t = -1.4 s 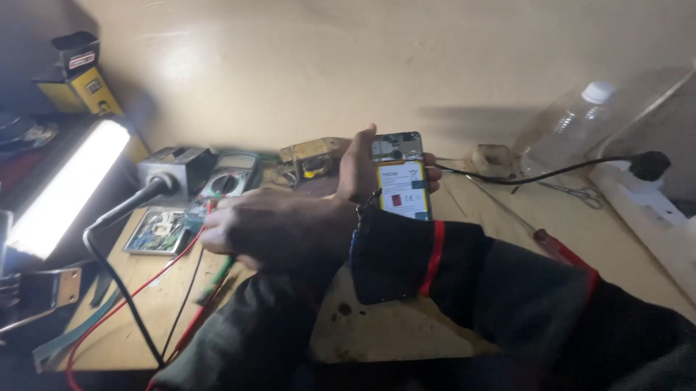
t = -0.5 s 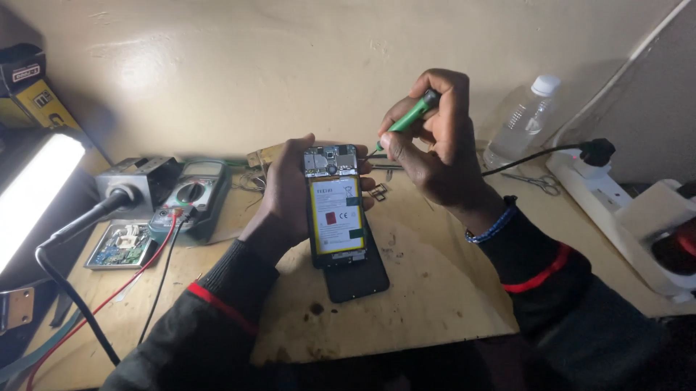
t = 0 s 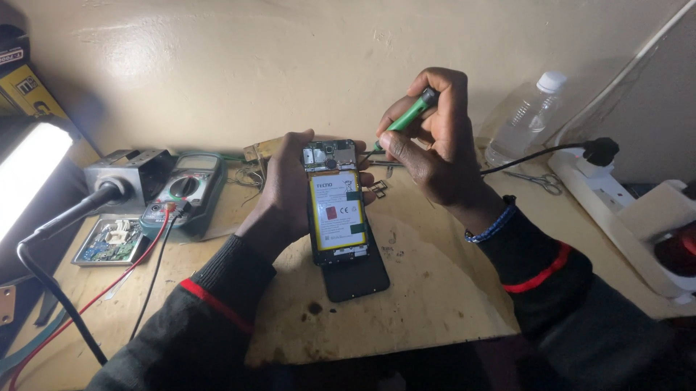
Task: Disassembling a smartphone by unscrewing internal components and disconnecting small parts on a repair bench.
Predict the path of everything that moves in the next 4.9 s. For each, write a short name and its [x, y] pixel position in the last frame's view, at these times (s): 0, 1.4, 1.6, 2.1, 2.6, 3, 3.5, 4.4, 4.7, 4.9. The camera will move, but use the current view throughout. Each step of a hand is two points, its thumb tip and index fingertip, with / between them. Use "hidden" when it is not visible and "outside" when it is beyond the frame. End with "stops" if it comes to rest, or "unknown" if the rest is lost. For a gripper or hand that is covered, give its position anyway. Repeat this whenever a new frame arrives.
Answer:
opened smartphone with exposed battery: [336, 203] [319, 206] [293, 210] [298, 210] [304, 201] [317, 204] [323, 205] [310, 212] [323, 225] [328, 222]
green precision screwdriver: [402, 121] [392, 142] [368, 161] [369, 161] [373, 145] [378, 146] [382, 144] [395, 162] [398, 165] [404, 152]
black phone back cover: [352, 261] [352, 261] [352, 261] [352, 261] [362, 232] [368, 231] [375, 231] stops
left hand: [313, 132]/[365, 148] [313, 131]/[353, 165] [307, 146]/[335, 175] [311, 146]/[345, 177] [298, 133]/[339, 155] [315, 135]/[358, 158] [315, 133]/[358, 154] [318, 141]/[366, 172] [338, 156]/[377, 192] [339, 148]/[381, 185]
right hand: [389, 140]/[411, 97] [375, 131]/[389, 136] [365, 144]/[354, 145] [368, 148]/[350, 135] [380, 141]/[363, 126] [385, 150]/[366, 131] [370, 154]/[377, 116] [391, 163]/[375, 139] [396, 162]/[378, 142] [399, 148]/[393, 128]

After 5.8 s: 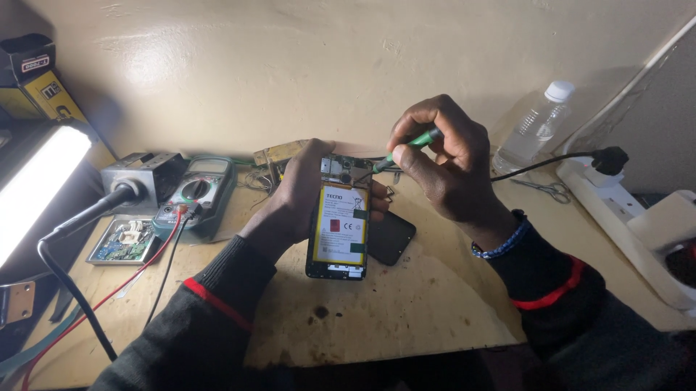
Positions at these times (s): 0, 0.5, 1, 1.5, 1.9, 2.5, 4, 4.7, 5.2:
green precision screwdriver: [399, 155] [385, 162] [388, 158] [386, 158] [386, 158] [390, 155] stops
left hand: [338, 145]/[381, 178] [336, 145]/[373, 175] [322, 143]/[368, 176] stops
right hand: [398, 144]/[400, 134] [379, 165]/[369, 160] [368, 164]/[375, 139] [389, 166]/[382, 151] [392, 164]/[383, 149] [399, 163]/[391, 147] [384, 163]/[384, 151] [372, 168]/[381, 132] [381, 158]/[385, 143]

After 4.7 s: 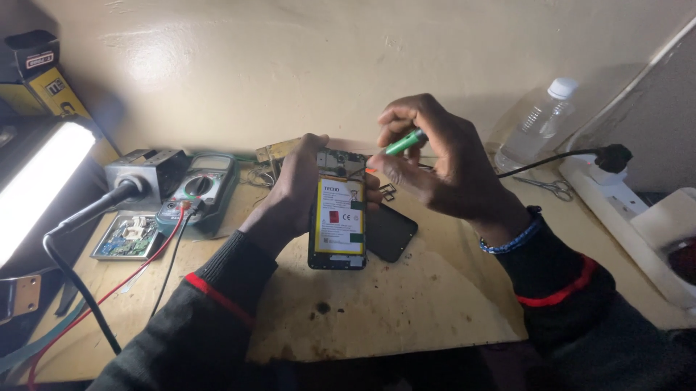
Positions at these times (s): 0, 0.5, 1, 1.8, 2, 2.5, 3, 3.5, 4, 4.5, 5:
left hand: [325, 137]/[372, 173] [325, 137]/[373, 172] [325, 136]/[372, 174] [340, 143]/[381, 176] [344, 145]/[380, 174] [336, 141]/[377, 173] [347, 147]/[371, 168] [339, 141]/[357, 157] [340, 142]/[360, 156] [337, 138]/[359, 155] [335, 134]/[358, 153]
right hand: [374, 164]/[384, 127] [384, 154]/[388, 139] [387, 151]/[394, 133] [375, 159]/[378, 145] [377, 157]/[378, 145] [376, 159]/[378, 148] [376, 157]/[379, 127] [385, 143]/[382, 139] [379, 161]/[378, 135] [380, 153]/[386, 133] [396, 154]/[399, 124]

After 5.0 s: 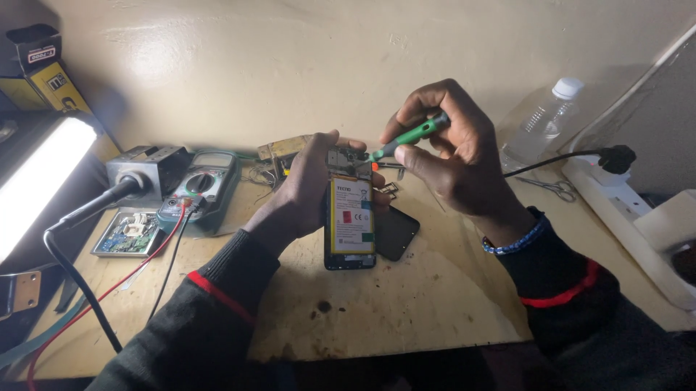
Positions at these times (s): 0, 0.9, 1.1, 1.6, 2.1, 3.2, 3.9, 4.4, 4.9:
opened smartphone with exposed battery: [350, 209] [336, 215] [337, 215] [341, 211] [338, 210] [342, 215] stops
green precision screwdriver: [403, 140] [414, 156] [422, 144] [422, 140] [418, 145] [412, 140] [404, 148] [407, 141] [402, 146]
left hand: [339, 134]/[363, 154] [346, 144]/[382, 181] [346, 143]/[384, 179] [344, 135]/[392, 169] [345, 129]/[389, 163] [350, 132]/[395, 176] stops
right hand: [402, 155]/[405, 125] [412, 152]/[404, 127] [422, 142]/[427, 116] [425, 133]/[433, 107] [425, 132]/[429, 111] [418, 130]/[428, 106] [407, 139]/[410, 119] [417, 129]/[423, 108] [407, 136]/[410, 116]

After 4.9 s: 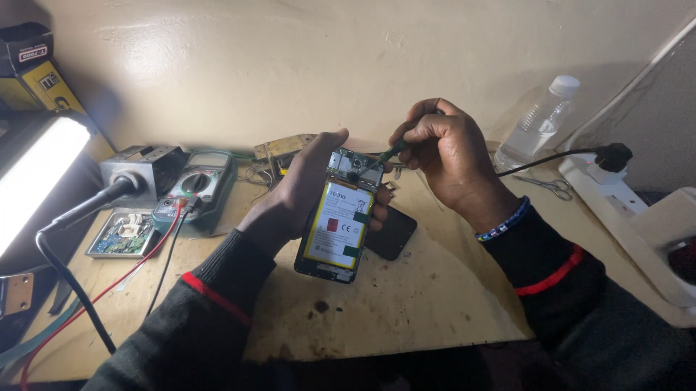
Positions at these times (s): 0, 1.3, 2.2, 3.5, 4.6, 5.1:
green precision screwdriver: [400, 146] [399, 151] [388, 162] [388, 164] [400, 157] [404, 156]
left hand: [348, 135]/[391, 173] [341, 125]/[390, 171] [372, 181]/[388, 164] [373, 176]/[390, 176] [352, 149]/[369, 143] [354, 159]/[361, 144]
right hand: [405, 135]/[408, 115] [371, 160]/[363, 152] [368, 172]/[360, 167] [370, 182]/[359, 174] [367, 166]/[372, 165] [376, 166]/[374, 166]

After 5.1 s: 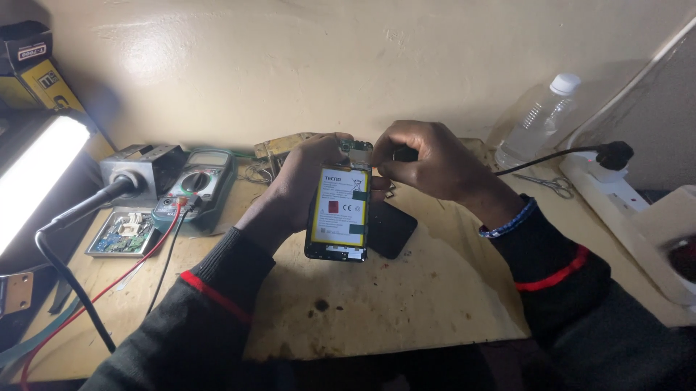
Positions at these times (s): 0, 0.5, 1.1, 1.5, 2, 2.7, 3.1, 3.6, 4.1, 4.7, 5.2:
green precision screwdriver: [405, 154] [398, 165] hidden hidden hidden hidden hidden hidden hidden [437, 191] [442, 214]
left hand: [354, 158]/[362, 142] [350, 157]/[361, 151] [341, 148]/[357, 149] [342, 145]/[357, 149] [341, 145]/[358, 149] [340, 144]/[358, 151] [337, 147]/[353, 148] [345, 148]/[358, 149] [350, 160]/[354, 148] [335, 139]/[340, 131] [335, 141]/[336, 131]
right hand: [376, 164]/[374, 164] [356, 177]/[372, 169] [359, 171]/[377, 171] [356, 175]/[374, 174] [358, 171]/[375, 171] [355, 173]/[373, 172] [354, 177]/[368, 170] [354, 175]/[369, 171] [358, 174]/[368, 169] [401, 142]/[394, 148] [408, 163]/[407, 175]

